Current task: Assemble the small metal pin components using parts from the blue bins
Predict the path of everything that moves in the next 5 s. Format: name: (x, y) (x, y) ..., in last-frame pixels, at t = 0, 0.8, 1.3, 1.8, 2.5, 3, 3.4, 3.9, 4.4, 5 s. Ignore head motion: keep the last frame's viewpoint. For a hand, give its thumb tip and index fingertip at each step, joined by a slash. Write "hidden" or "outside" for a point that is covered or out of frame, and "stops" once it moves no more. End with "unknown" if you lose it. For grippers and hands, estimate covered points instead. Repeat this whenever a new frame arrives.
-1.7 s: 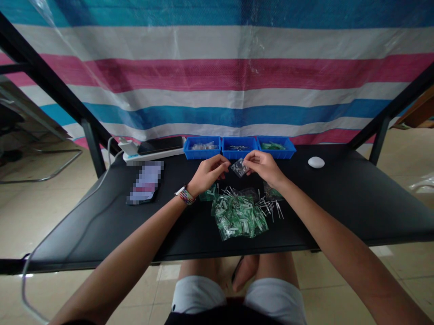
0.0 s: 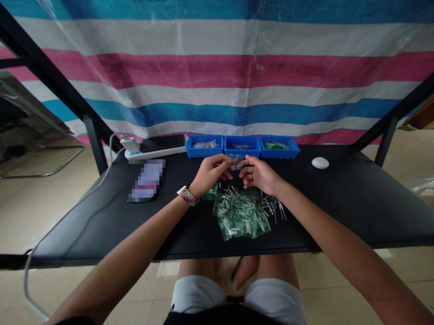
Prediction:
small clear bag of metal parts: (237, 163) (233, 164) (211, 146) hidden hidden hidden hidden hidden hidden hidden
small clear bag of metal parts: (251, 193) (251, 193) (251, 193) (251, 193) (245, 187) (244, 185) (244, 181) (242, 172) (240, 166) (237, 164)
left hand: (234, 161)/(233, 166) (233, 157)/(236, 173) (213, 147)/(211, 148) (212, 146)/(209, 147) (206, 147)/(210, 144) (200, 157)/(193, 156) (202, 154)/(195, 146) (190, 136)/(184, 140) (208, 147)/(208, 152) (237, 168)/(233, 169)
right hand: (243, 155)/(240, 166) (241, 167)/(238, 168) (244, 172)/(241, 172) (250, 191)/(250, 192) (247, 183)/(247, 184) (247, 178)/(248, 179) (246, 177)/(248, 176) (244, 169)/(248, 167) (242, 163)/(249, 163) (241, 164)/(244, 162)

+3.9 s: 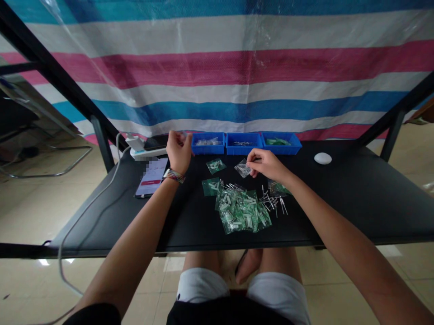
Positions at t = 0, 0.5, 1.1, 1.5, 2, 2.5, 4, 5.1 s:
small clear bag of metal parts: (243, 168) (241, 162) (238, 159) (237, 158) (239, 157) (237, 157) (233, 160) (210, 145)
left hand: (192, 134)/(186, 138) (210, 144)/(210, 149) (238, 164)/(235, 165) (232, 153)/(233, 170) (235, 159)/(232, 163) (232, 155)/(230, 168) (234, 155)/(233, 166) (212, 148)/(215, 151)
right hand: (245, 165)/(249, 163) (243, 159)/(250, 159) (242, 160)/(245, 158) (243, 158)/(244, 159) (245, 155)/(246, 150) (242, 159)/(243, 159) (242, 164)/(234, 162) (239, 188)/(242, 187)

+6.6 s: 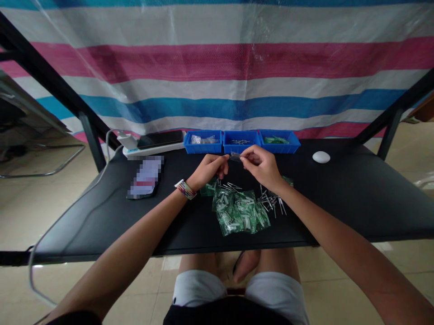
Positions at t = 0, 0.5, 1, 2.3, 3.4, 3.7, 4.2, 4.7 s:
small clear bag of metal parts: (235, 156) (235, 158) (239, 158) (207, 141) hidden hidden hidden hidden
left hand: (231, 156)/(226, 173) (233, 156)/(230, 163) (232, 160)/(238, 155) (210, 143)/(214, 144) (225, 159)/(228, 162) (230, 160)/(230, 167) (230, 160)/(228, 163) (232, 161)/(227, 162)
right hand: (241, 159)/(242, 160) (245, 156)/(244, 146) (243, 159)/(244, 160) (236, 185)/(237, 185) (242, 171)/(243, 170) (241, 158)/(246, 158) (240, 158)/(243, 156) (238, 160)/(241, 162)

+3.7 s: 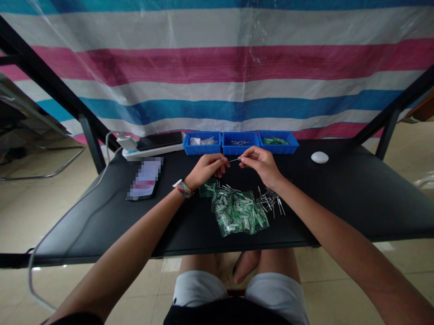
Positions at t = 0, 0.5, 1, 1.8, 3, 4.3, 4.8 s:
small green bag of parts: hidden hidden hidden hidden (213, 164) (233, 158) (232, 155)
left hand: (229, 161)/(229, 168) (229, 161)/(227, 164) (231, 161)/(227, 163) (231, 163)/(226, 163) (216, 167)/(221, 163) (224, 151)/(229, 165) (227, 157)/(226, 162)
right hand: (240, 159)/(244, 159) (239, 159)/(242, 157) (237, 161)/(240, 163) (237, 161)/(240, 162) (250, 152)/(247, 151) (241, 162)/(242, 164) (243, 152)/(243, 151)

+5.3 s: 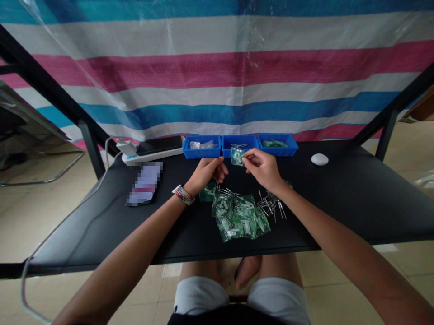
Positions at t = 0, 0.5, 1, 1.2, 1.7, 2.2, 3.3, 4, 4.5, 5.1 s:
small green bag of parts: (237, 157) (232, 161) (237, 161) (262, 139) (281, 141) hidden hidden hidden hidden hidden
small green bag of parts: (282, 189) (282, 189) (282, 189) (282, 189) (282, 189) (284, 190) (238, 166) (234, 164) (234, 162) (230, 165)
left hand: (226, 157)/(226, 174) (225, 161)/(225, 165) (233, 164)/(231, 171) (232, 166)/(231, 169) (230, 165)/(230, 169) (232, 170)/(233, 174) (235, 168)/(230, 171) (232, 162)/(229, 167) (232, 161)/(230, 167) (226, 157)/(227, 169)
right hand: (242, 159)/(244, 161) (243, 162)/(238, 158) (238, 162)/(238, 160) (264, 141)/(262, 136) (280, 142)/(275, 135) (282, 184)/(281, 179) (245, 163)/(246, 161) (242, 166)/(240, 167) (239, 163)/(242, 163) (240, 168)/(235, 168)

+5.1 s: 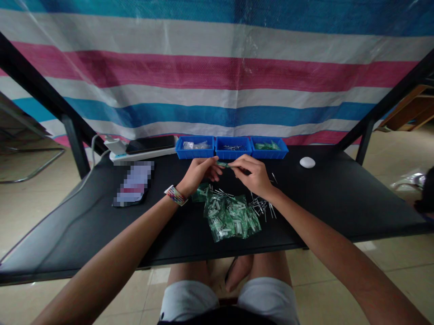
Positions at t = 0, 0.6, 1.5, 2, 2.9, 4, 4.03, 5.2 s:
small green bag of parts: (223, 165) (232, 163) (262, 144) (267, 145) hidden hidden hidden hidden
thin metal pin: hidden hidden (267, 180) (267, 180) (230, 166) stops
left hand: (219, 158)/(221, 170) (227, 166)/(227, 166) (220, 166)/(222, 165) (221, 168)/(223, 166) (226, 165)/(225, 176) (222, 163)/(221, 169) (221, 162)/(221, 169) (222, 169)/(221, 172)
right hand: (233, 169)/(228, 169) (233, 164)/(230, 160) (259, 147)/(262, 137) (265, 172)/(278, 175) (236, 166)/(236, 164) (231, 168)/(236, 169) (231, 168)/(236, 169) (234, 167)/(238, 166)

